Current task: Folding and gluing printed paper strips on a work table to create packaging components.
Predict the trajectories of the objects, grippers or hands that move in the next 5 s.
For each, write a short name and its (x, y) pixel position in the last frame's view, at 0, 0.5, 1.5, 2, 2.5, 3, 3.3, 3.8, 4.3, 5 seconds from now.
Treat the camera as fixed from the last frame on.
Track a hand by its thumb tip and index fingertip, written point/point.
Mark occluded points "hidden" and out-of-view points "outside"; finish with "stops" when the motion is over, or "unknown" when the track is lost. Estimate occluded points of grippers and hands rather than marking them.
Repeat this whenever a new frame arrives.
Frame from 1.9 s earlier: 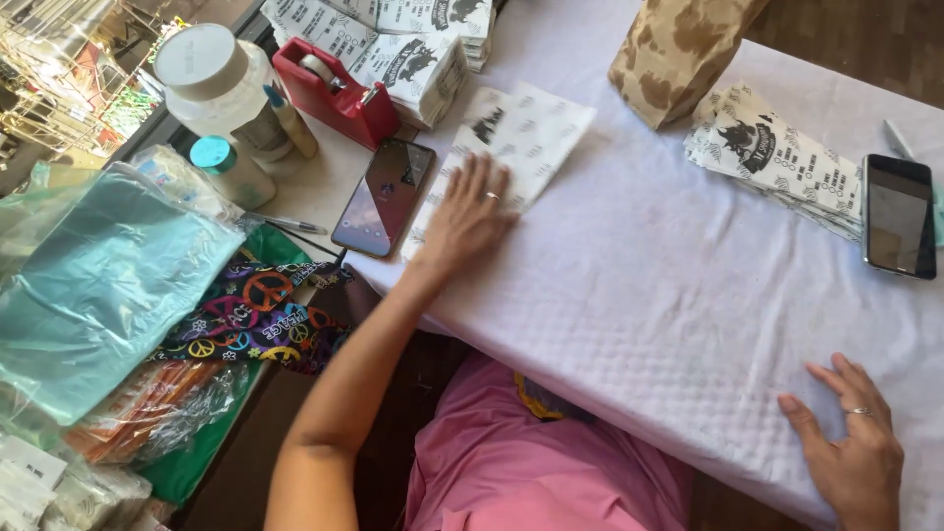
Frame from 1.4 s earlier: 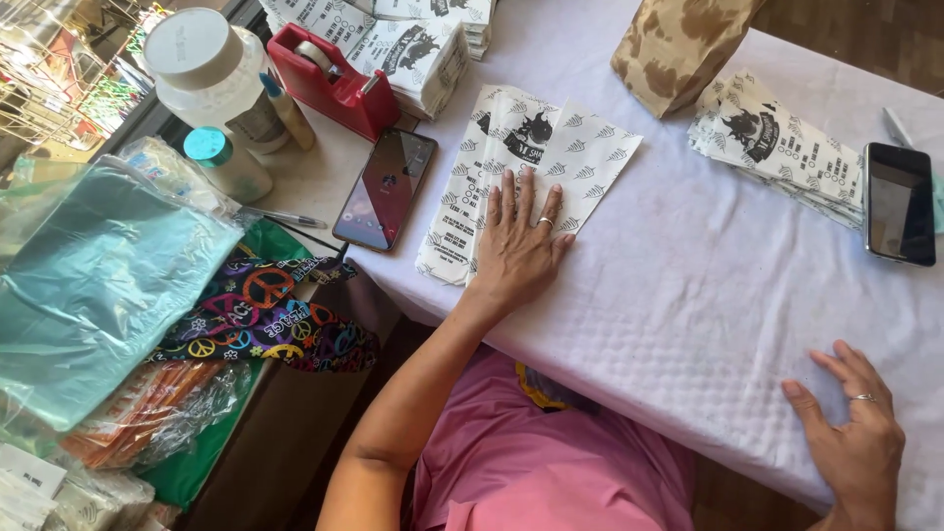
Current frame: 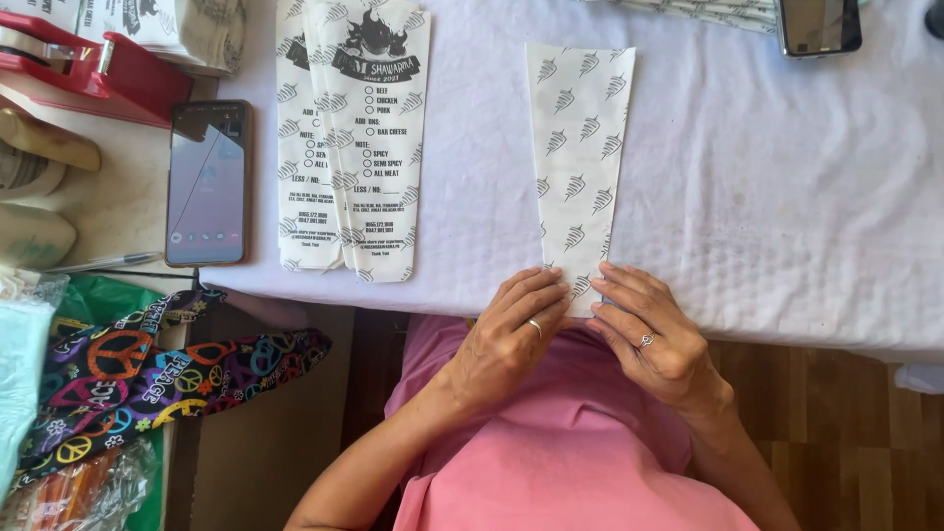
printed paper sleeve: (580, 174) (581, 174) (692, 172) (699, 174) (695, 175) (699, 174) (704, 177) (730, 184) (874, 201) (924, 207)
printed paper sleeve: (383, 136) (383, 136) (343, 128) (309, 119) (317, 116) (303, 128) (318, 131) (472, 157) (495, 151) (635, 178)
left hand: (573, 315)/(568, 305) (567, 297)/(570, 297) (358, 184)/(276, 168) (283, 180)/(257, 145) (364, 182)/(301, 174) (354, 179)/(283, 166) (371, 183)/(321, 125) (540, 237)/(490, 189) (534, 217)/(506, 162) (584, 229)/(601, 167)
right hand: (586, 317)/(589, 306) (584, 303)/(597, 302) (678, 303)/(660, 283) (697, 301)/(682, 283) (697, 299)/(683, 282) (688, 298)/(675, 281) (693, 303)/(676, 284) (673, 326)/(688, 290) (799, 318)/(816, 299) (642, 325)/(651, 295)

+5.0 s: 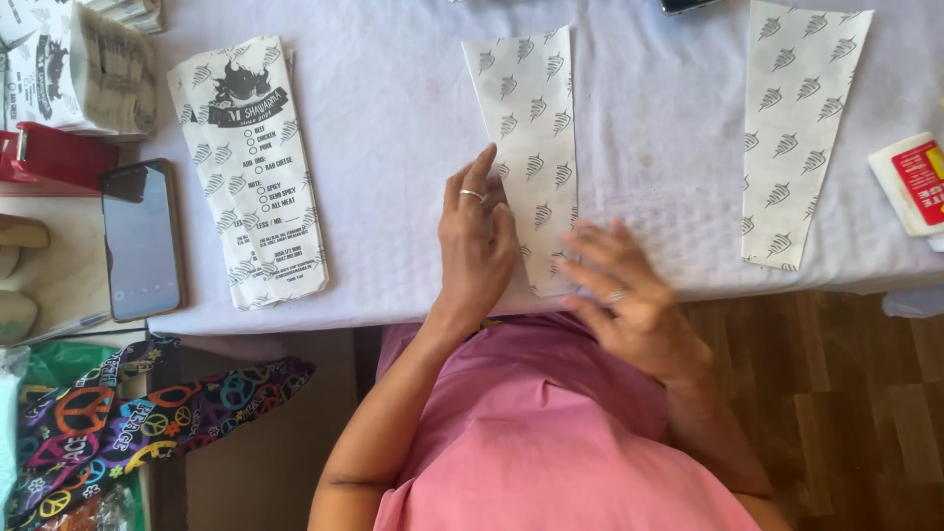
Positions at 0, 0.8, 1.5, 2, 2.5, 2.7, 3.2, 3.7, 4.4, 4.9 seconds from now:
printed paper sleeve: (794, 130) (794, 130) (794, 130) (816, 122) (846, 120) (848, 117) (837, 141) stops
printed paper sleeve: (531, 155) (532, 156) (534, 156) (642, 134) (732, 128) (732, 126) (747, 140) (756, 138) stops
printed paper sleeve: (254, 170) (254, 170) (254, 170) (254, 170) (254, 170) (254, 170) (254, 170) (302, 156) (508, 122) (585, 142)
left hand: (492, 213)/(489, 151) (540, 292)/(537, 285) (531, 283)/(538, 272) (629, 280)/(656, 240) (716, 273)/(748, 233) (724, 277)/(755, 238) (723, 271)/(743, 233) (372, 204)/(317, 166) (494, 183)/(479, 112) (552, 294)/(571, 250)
right hand: (554, 297)/(554, 266) (553, 291)/(556, 289) (564, 286)/(565, 281) (765, 250)/(767, 219) (803, 257)/(805, 228) (801, 255)/(803, 226) (819, 255)/(823, 236) unknown

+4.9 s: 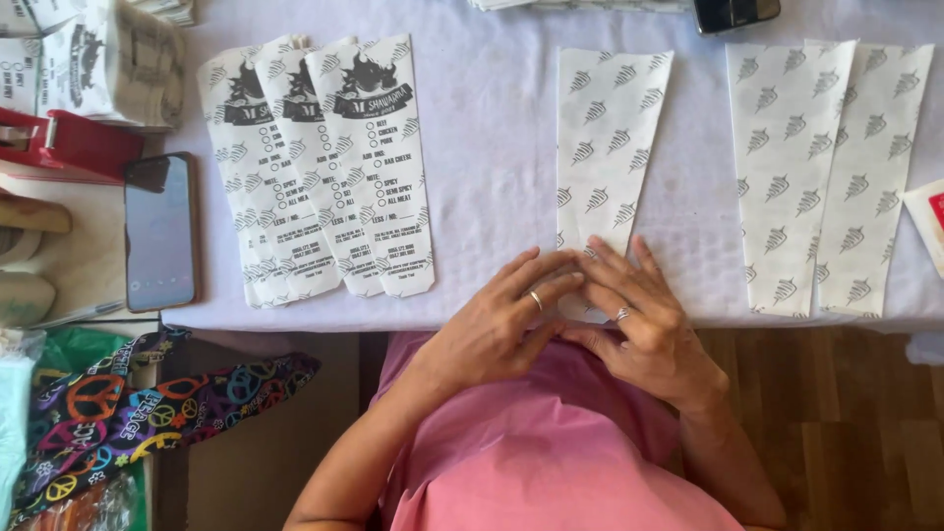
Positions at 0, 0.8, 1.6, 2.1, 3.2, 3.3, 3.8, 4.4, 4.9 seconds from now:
printed paper sleeve: (606, 170) (600, 171) (615, 172) (707, 162) stops
printed paper sleeve: (381, 162) (381, 162) (381, 162) (381, 162) (429, 154) (484, 122) (556, 182) (554, 175) (551, 172)
left hand: (562, 319)/(585, 278) (587, 307)/(575, 309) (593, 310)/(622, 280) (677, 303)/(709, 273) (461, 217)/(461, 169) (483, 212)/(472, 140) (537, 260)/(559, 226) (571, 323)/(562, 313) (570, 304)/(564, 298)
right hand: (555, 333)/(568, 288) (602, 306)/(610, 311) (728, 297)/(728, 280) (770, 297)/(779, 275) (635, 304)/(637, 283) (631, 306)/(633, 284) (570, 325)/(576, 283) (578, 315)/(581, 312) (578, 302)/(587, 302)

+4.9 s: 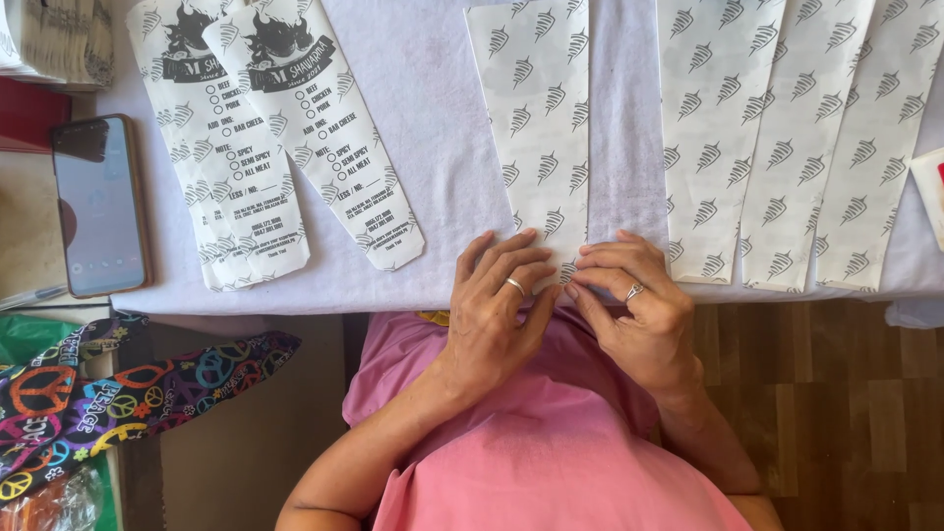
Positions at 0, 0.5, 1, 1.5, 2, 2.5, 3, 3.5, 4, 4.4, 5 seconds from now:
printed paper sleeve: (538, 137) (565, 138) (636, 128) (646, 134) stops
printed paper sleeve: (322, 125) (322, 125) (322, 125) (322, 118) (533, 116) (532, 84) (527, 85) (595, 127) (575, 135) (573, 135) (563, 136)
left hand: (559, 282)/(551, 276) (550, 284)/(571, 246) (606, 271)/(630, 243) (410, 227)/(413, 178) (575, 240)/(562, 190) (499, 205)/(454, 125) (492, 178)/(451, 122) (571, 224)/(558, 196) (567, 271)/(580, 230) (568, 271)/(575, 242) (560, 291)/(552, 284)
right hand: (567, 280)/(576, 280) (681, 265)/(682, 246) (697, 268)/(705, 245) (630, 275)/(633, 250) (624, 276)/(628, 245) (626, 277)/(631, 251) (625, 277)/(629, 250) (623, 276)/(632, 258) (622, 277)/(627, 248) (620, 282)/(620, 257) (572, 289)/(575, 284)

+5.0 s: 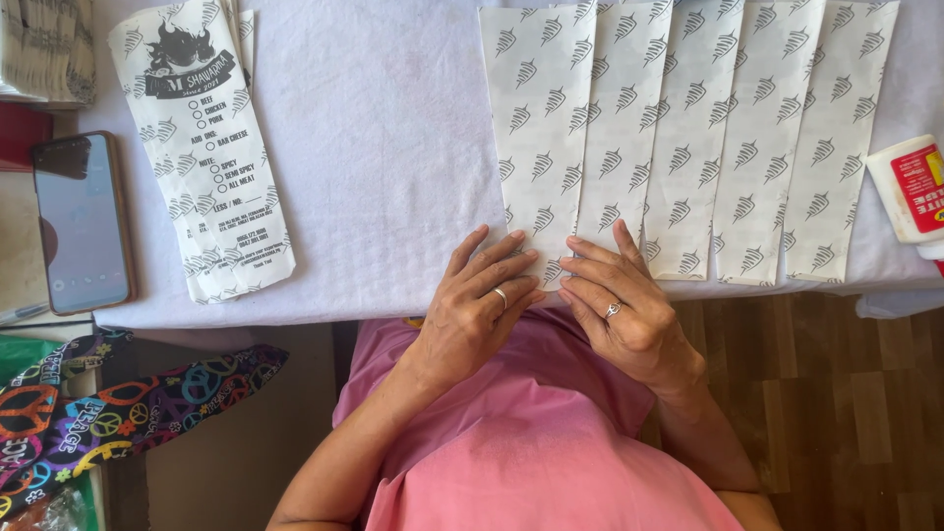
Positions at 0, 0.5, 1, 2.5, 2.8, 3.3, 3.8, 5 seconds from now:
printed paper sleeve: (207, 148) (207, 148) (197, 153) (471, 149) (467, 142) (469, 138) (476, 142) (488, 141)
printed paper sleeve: hidden hidden hidden (202, 163) (202, 163) (202, 163) (202, 163) (410, 107)
left hand: (544, 290)/(536, 283) (522, 274)/(530, 270) (260, 218)/(232, 189) (473, 227)/(456, 199) (470, 304)/(467, 284) (461, 292)/(460, 288) (458, 281)/(460, 274) (400, 228)/(382, 179)
right hand: (555, 287)/(558, 282) (553, 281)/(560, 276) (550, 285)/(553, 280) (556, 285)/(544, 269) (486, 299)/(486, 283) (476, 288)/(488, 288) (477, 283)/(488, 286) (485, 284)/(487, 280)

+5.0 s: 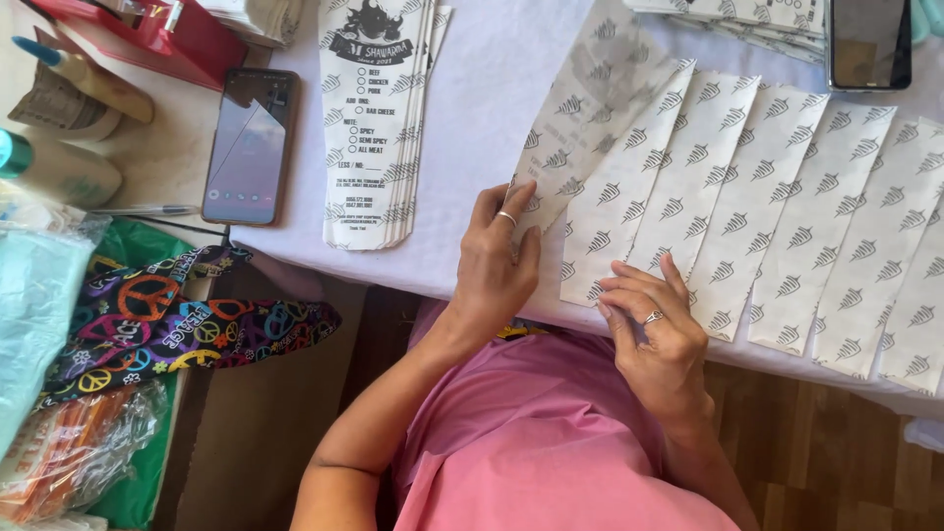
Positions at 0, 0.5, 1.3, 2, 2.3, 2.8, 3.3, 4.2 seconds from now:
printed paper sleeve: (578, 125) (556, 158) (552, 151) (592, 143) (608, 144) stops
printed paper sleeve: (363, 118) (363, 118) (363, 118) (363, 118) (363, 118) (362, 99) (376, 103) (502, 146)
left hand: (527, 229)/(530, 181) (579, 256)/(538, 213) (517, 293)/(520, 275) (523, 278)/(524, 270) (445, 218)/(444, 199) (372, 185)/(356, 164) (356, 174)/(352, 172) (456, 197)/(464, 166)
right hand: (597, 301)/(601, 298) (599, 303)/(591, 293) (528, 296)/(534, 286) (535, 281)/(544, 283) (541, 277)/(549, 286) (543, 277)/(550, 284) (542, 277)/(551, 283) (535, 284)/(543, 286)

